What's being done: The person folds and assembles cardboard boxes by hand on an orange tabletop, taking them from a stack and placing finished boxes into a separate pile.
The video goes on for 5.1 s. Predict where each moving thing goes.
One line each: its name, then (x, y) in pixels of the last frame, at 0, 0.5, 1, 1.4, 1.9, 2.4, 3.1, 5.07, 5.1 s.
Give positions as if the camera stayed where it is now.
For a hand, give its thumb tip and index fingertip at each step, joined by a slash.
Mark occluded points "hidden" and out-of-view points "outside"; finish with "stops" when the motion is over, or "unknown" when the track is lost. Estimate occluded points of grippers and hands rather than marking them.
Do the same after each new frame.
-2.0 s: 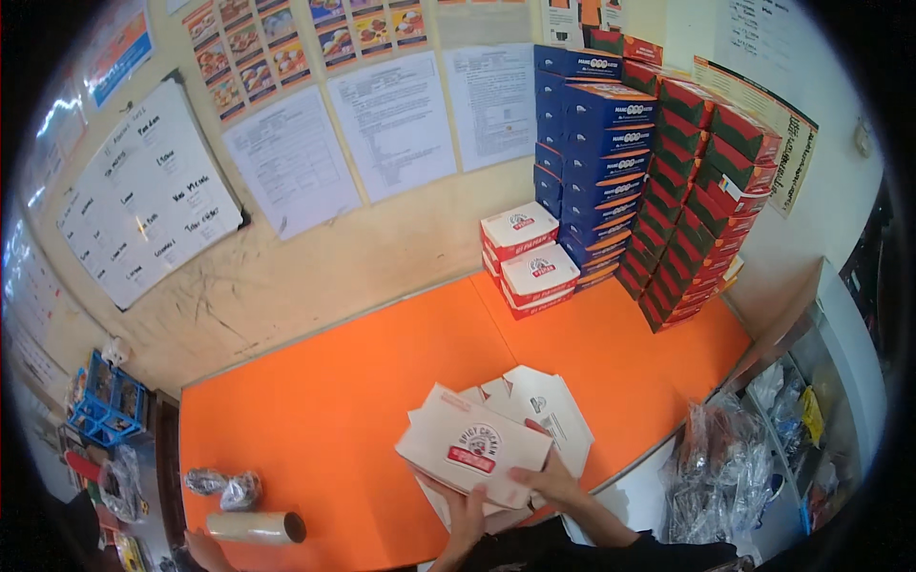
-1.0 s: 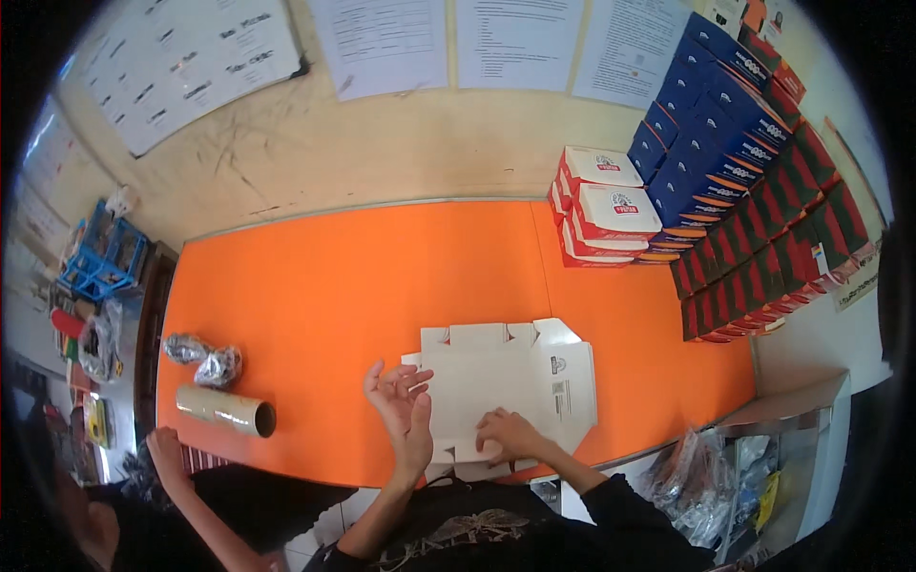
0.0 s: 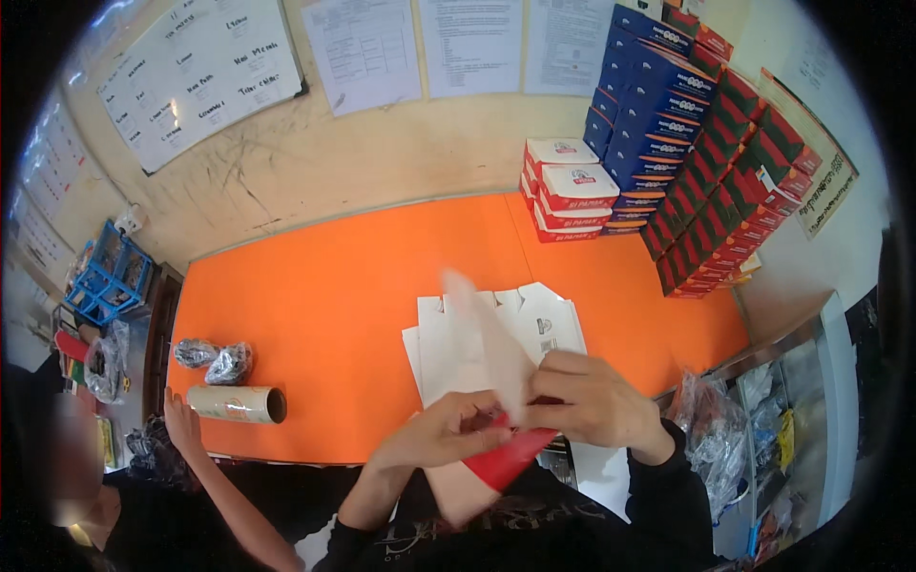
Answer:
red and white cardboard food box: (490, 408) (442, 370) (469, 410) (509, 421) (501, 397) (477, 360) (541, 404) (499, 424) (496, 428)
left hand: (508, 426)/(523, 411) (436, 361)/(407, 341) (505, 455)/(506, 401) (500, 442)/(498, 429) (545, 440)/(552, 427) (473, 359)/(462, 345) (457, 504)/(503, 475) (493, 412)/(478, 367) (499, 419)/(478, 363)
right hand: (529, 425)/(506, 413) (518, 358)/(526, 343) (523, 364)/(539, 336) (551, 386)/(541, 378) (546, 442)/(554, 429) (543, 381)/(546, 374) (589, 402)/(597, 384) (497, 388)/(510, 346) (492, 397)/(506, 353)

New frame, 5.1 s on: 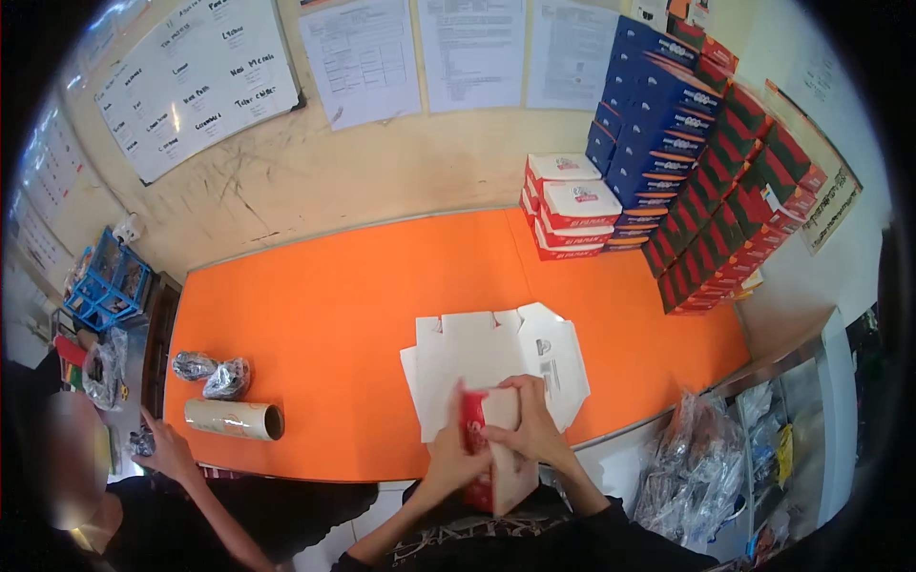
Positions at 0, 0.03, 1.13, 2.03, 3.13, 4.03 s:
red and white cardboard food box: (497, 446) (494, 450) (468, 344) (564, 151) stops
red and white cardboard food box: (494, 365) (494, 365) (494, 365) (494, 365) (495, 383) (512, 470)
left hand: (491, 436)/(476, 390) (496, 442)/(476, 387) (418, 358)/(389, 345) (428, 363)/(412, 317) (506, 397)/(521, 371) (492, 467)/(508, 450)
right hand: (494, 412)/(509, 369) (490, 421)/(505, 377) (513, 372)/(550, 324) (486, 443)/(474, 430) (480, 424)/(471, 413) (548, 444)/(544, 424)

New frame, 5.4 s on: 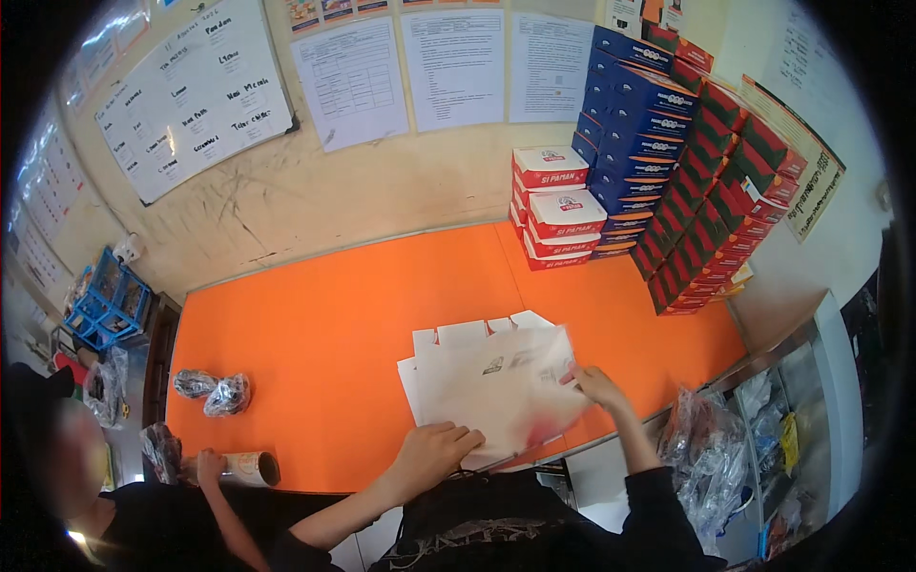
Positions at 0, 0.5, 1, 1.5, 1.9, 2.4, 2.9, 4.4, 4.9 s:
red and white cardboard food box: (498, 398) (480, 433) (444, 390) (443, 414) (498, 472) (479, 433) (476, 444) (490, 444) (504, 385)
left hand: (470, 459)/(482, 439) (507, 447)/(519, 430) (459, 382)/(451, 365) (487, 409)/(485, 398) (412, 525)/(465, 470) (465, 485)/(478, 402) (459, 432)/(455, 356) (503, 473)/(473, 403) (504, 439)/(470, 370)
right hand: (565, 373)/(558, 378) (522, 431)/(522, 425) (515, 392)/(520, 376) (512, 433)/(520, 416) (569, 448)/(569, 425) (564, 432)/(539, 428) (534, 469)/(481, 460) (496, 501)/(506, 421) (501, 475)/(509, 386)

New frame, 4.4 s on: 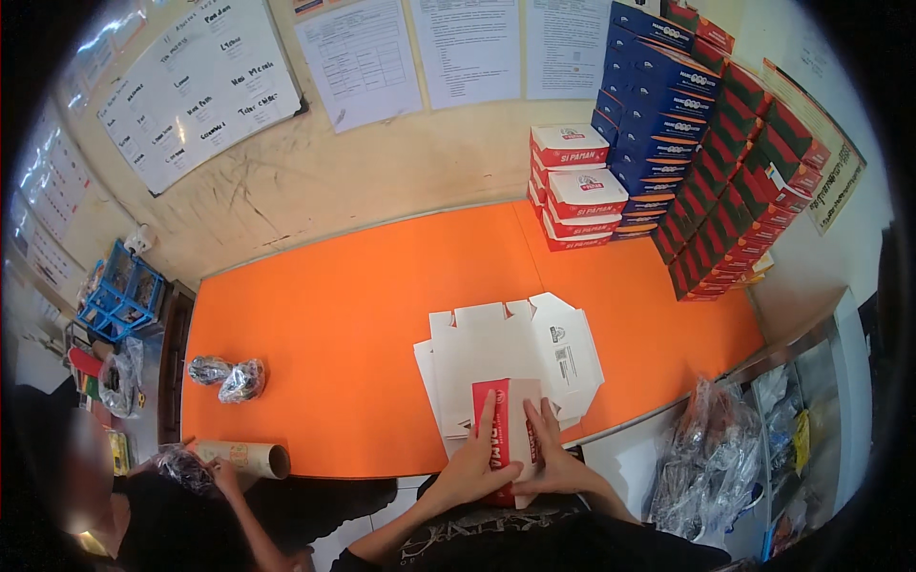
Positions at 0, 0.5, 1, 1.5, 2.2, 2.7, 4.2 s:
red and white cardboard food box: (508, 436) (521, 378) (522, 316) (591, 161) (585, 171) stops
red and white cardboard food box: (508, 357) (508, 357) (508, 357) (508, 357) (530, 334) (559, 402) outside
left hand: (518, 462)/(490, 390) (521, 428)/(488, 356) (461, 331)/(416, 313) (440, 309)/(394, 294) (519, 373)/(517, 341) (550, 440)/(546, 421) (507, 392)/(512, 371)
right hand: (511, 490)/(523, 408) (517, 464)/(527, 373) (545, 352)/(573, 310) (595, 197)/(589, 177) (508, 381)/(502, 372) (540, 415)/(556, 384) (563, 455)/(559, 440)

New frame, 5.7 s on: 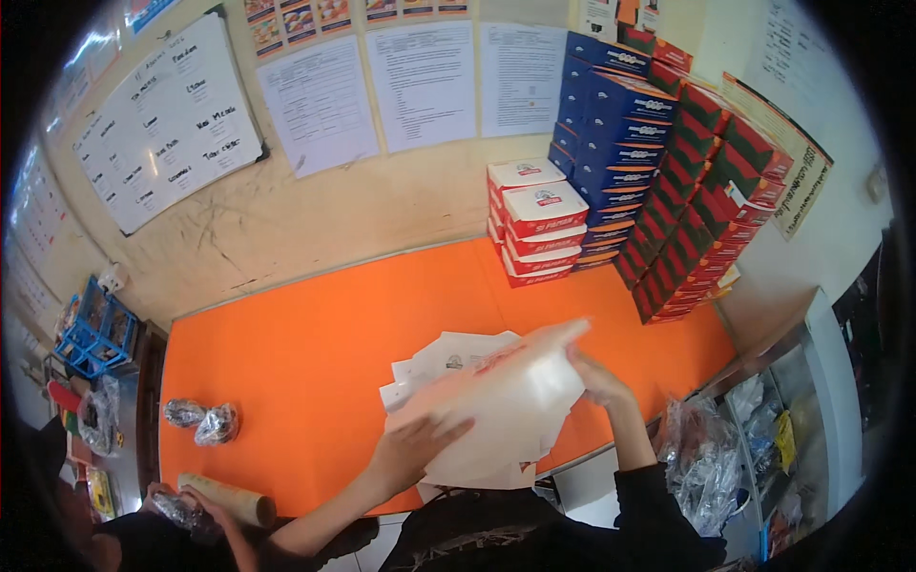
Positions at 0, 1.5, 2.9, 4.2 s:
red and white cardboard food box: (494, 400) (430, 414) (494, 445) (496, 473)
left hand: (445, 454)/(467, 425) (466, 423)/(461, 411) (508, 491)/(447, 385) (493, 457)/(476, 411)
right hand: (564, 343)/(550, 350) (482, 432)/(484, 423) (490, 488)/(454, 457) (501, 449)/(505, 405)

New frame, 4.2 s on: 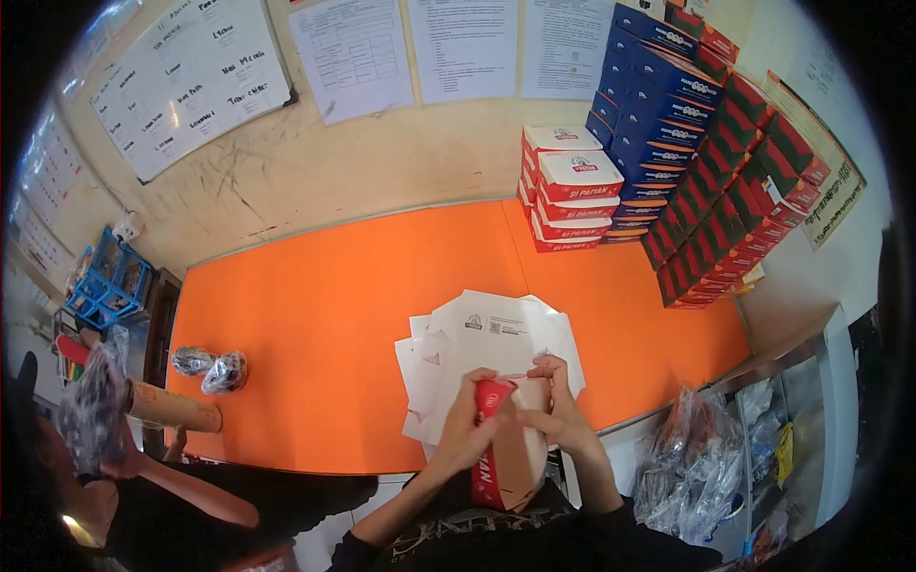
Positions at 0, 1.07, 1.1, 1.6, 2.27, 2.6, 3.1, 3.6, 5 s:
red and white cardboard food box: (508, 440) (499, 228) (499, 226) (564, 123) stops
red and white cardboard food box: (490, 360) (490, 360) (490, 360) (490, 360) (503, 351) (486, 429) (467, 405) (432, 354) (456, 392)
left hand: (509, 423)/(496, 372) (449, 281)/(418, 258) (466, 272)/(437, 242) (402, 261)/(384, 243) (491, 402)/(487, 385) (484, 443)/(498, 444) (490, 427)/(504, 411) (433, 337)/(408, 317) (506, 415)/(515, 406)
right hand: (517, 415)/(526, 370) (522, 268)/(536, 200) (519, 253)/(518, 192) (548, 187)/(540, 162) (520, 398)/(512, 385) (537, 407)/(521, 361) (503, 420)/(482, 404) (539, 323)/(544, 307) (500, 415)/(496, 404)

